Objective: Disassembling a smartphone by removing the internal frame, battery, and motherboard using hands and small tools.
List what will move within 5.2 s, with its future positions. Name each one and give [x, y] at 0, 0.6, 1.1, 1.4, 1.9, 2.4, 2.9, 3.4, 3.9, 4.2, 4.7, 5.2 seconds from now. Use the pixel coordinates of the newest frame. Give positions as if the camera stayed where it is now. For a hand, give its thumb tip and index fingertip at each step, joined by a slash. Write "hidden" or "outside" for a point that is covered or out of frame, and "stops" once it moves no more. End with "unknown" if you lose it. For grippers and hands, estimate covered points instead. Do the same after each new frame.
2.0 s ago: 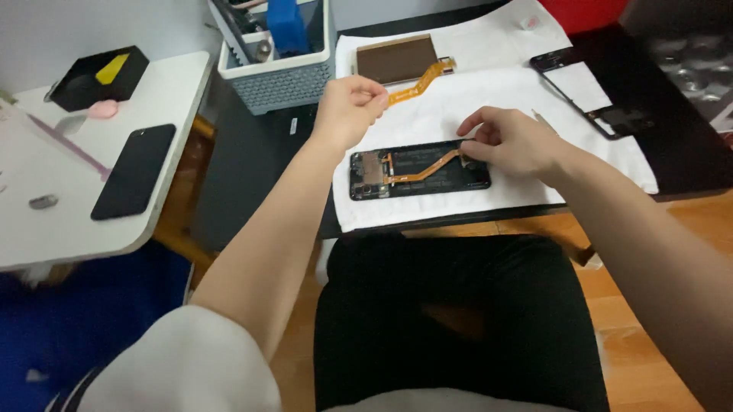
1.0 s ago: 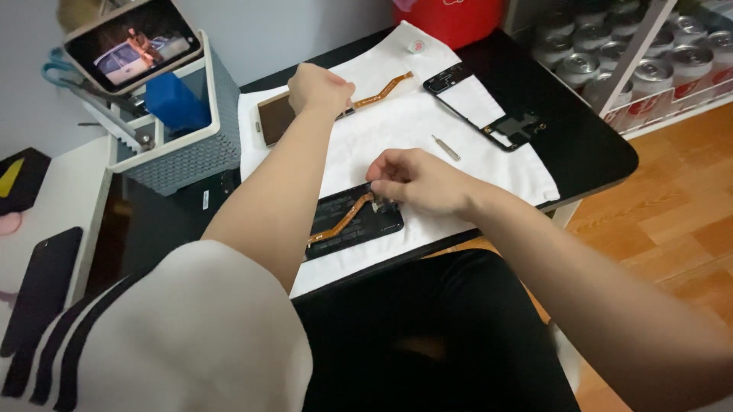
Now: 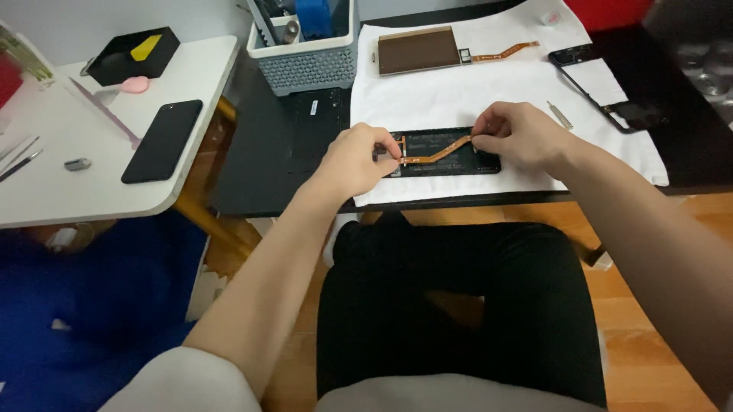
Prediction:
orange flex cable: [440, 154] [441, 157] [442, 159] [442, 156] [462, 62] [507, 55] [513, 50] stops
small orange and white flex strip: [404, 150] [404, 150] [404, 150] [404, 150] [404, 150] [404, 150] [404, 150] [401, 153] [403, 155] [404, 156] [405, 153] [437, 134]
left hand: [393, 164]/[399, 156] [396, 163]/[398, 162] [399, 167]/[398, 165] [400, 167]/[400, 164] [421, 76]/[420, 70] [482, 56]/[487, 54] [402, 115]/[404, 115] [395, 140]/[399, 137] [393, 144]/[395, 145] [390, 146]/[390, 149] [391, 147]/[387, 155] [425, 125]/[421, 123]

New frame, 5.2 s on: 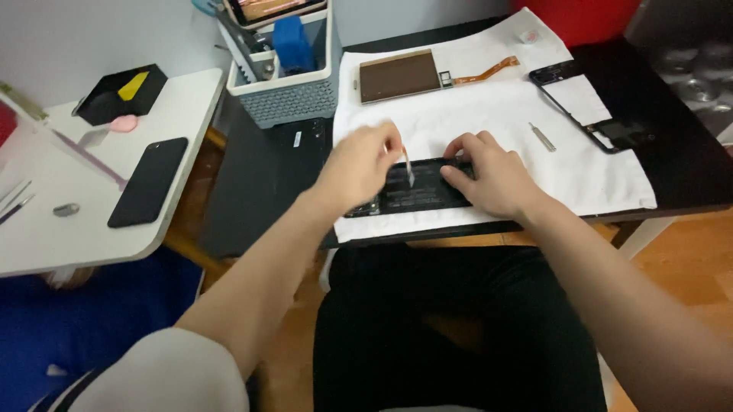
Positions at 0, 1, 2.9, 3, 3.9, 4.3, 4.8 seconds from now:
small orange and white flex strip: [408, 167] [510, 73] [494, 76] stops
opened black smartphone body: [412, 187] [438, 190] [405, 171] [404, 172] [409, 184] stops
left hand: [399, 156]/[395, 154] [488, 74]/[483, 70] [373, 147]/[379, 146] [373, 149]/[379, 147] [378, 163]/[383, 160] stops

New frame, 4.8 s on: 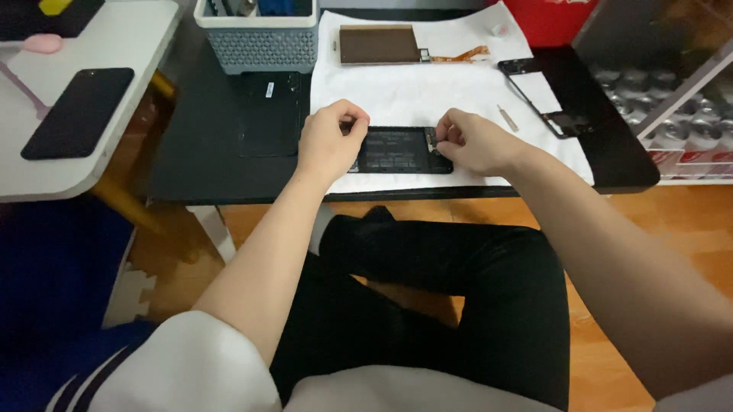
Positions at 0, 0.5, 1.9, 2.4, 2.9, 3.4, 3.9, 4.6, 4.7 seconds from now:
small silver screwdriver bit: [507, 118] [507, 118] [507, 118] [504, 118] [500, 119] [486, 114] [444, 109] [457, 105] [455, 98]
left hand: [362, 121]/[368, 120] [361, 119]/[365, 124] [363, 124]/[365, 124] [414, 175]/[385, 123] [418, 166]/[390, 118] [425, 107]/[411, 107] [418, 99]/[411, 107] stops
right hand: [442, 150]/[441, 142] [443, 147]/[441, 145] [429, 145]/[436, 144] [530, 137]/[535, 125] [511, 123]/[514, 123] [493, 113]/[496, 117] [451, 96]/[447, 108] [437, 113]/[447, 111] [433, 108]/[441, 107]

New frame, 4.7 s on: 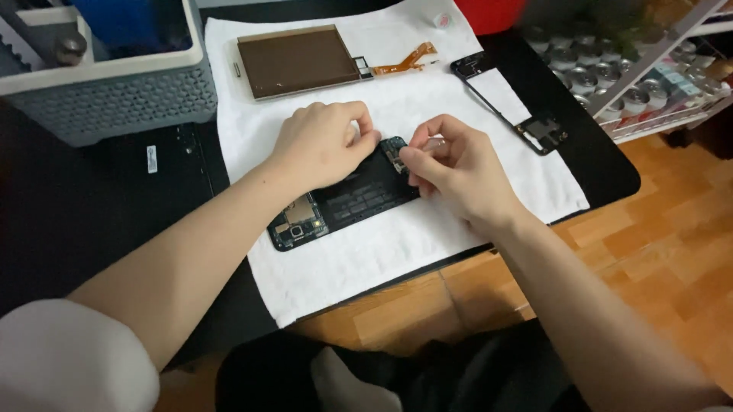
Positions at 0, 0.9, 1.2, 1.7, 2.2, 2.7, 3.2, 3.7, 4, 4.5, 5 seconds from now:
small silver screwdriver bit: [431, 144] [414, 137] [412, 136] [413, 137] [411, 136] [409, 138] [408, 136] [406, 140] [403, 143] hidden hidden
right hand: [399, 153]/[407, 149] [395, 134]/[412, 150] [391, 135]/[411, 155] [391, 135]/[412, 155] [391, 136]/[410, 156] [389, 140]/[409, 158] [398, 134]/[409, 158] [391, 142]/[407, 161] [395, 148]/[404, 160] [403, 155]/[394, 158] [398, 152]/[375, 129]

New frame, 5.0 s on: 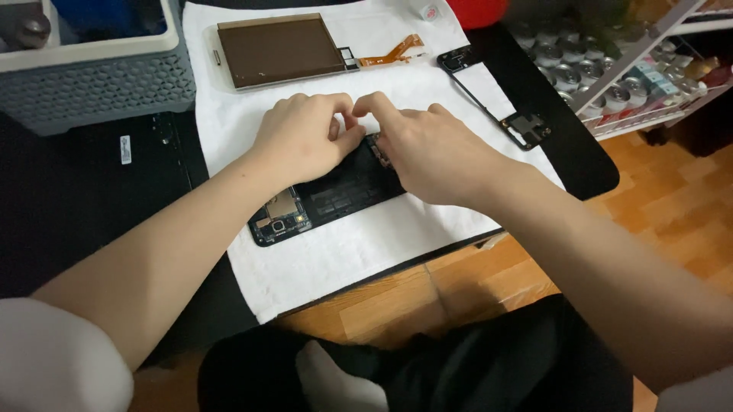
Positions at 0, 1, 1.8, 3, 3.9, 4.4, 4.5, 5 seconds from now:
small silver screwdriver bit: hidden hidden [424, 124] [407, 187] [404, 163] [391, 153] [388, 154] [360, 86]
right hand: [388, 143]/[365, 120] [383, 131]/[369, 112] [414, 133]/[402, 123] [387, 152]/[390, 155] [393, 153]/[387, 152] [385, 162]/[379, 160] [384, 163]/[379, 163] [339, 66]/[341, 72]

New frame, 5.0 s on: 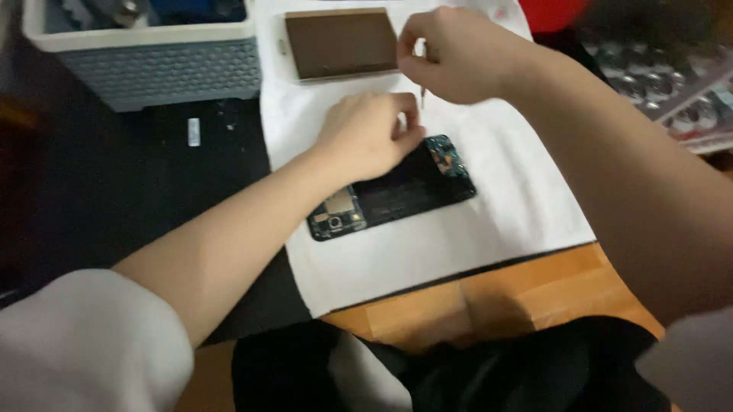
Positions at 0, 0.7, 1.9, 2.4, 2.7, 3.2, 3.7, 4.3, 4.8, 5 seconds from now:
small silver screwdriver bit: [423, 87] [467, 111] [470, 142] hidden hidden hidden hidden hidden hidden hidden
right hand: [405, 65]/[404, 70] [449, 107]/[456, 117] [453, 149]/[455, 159] [449, 149]/[459, 162] [451, 144]/[458, 159] [452, 141]/[466, 165] [456, 142]/[467, 170] stops

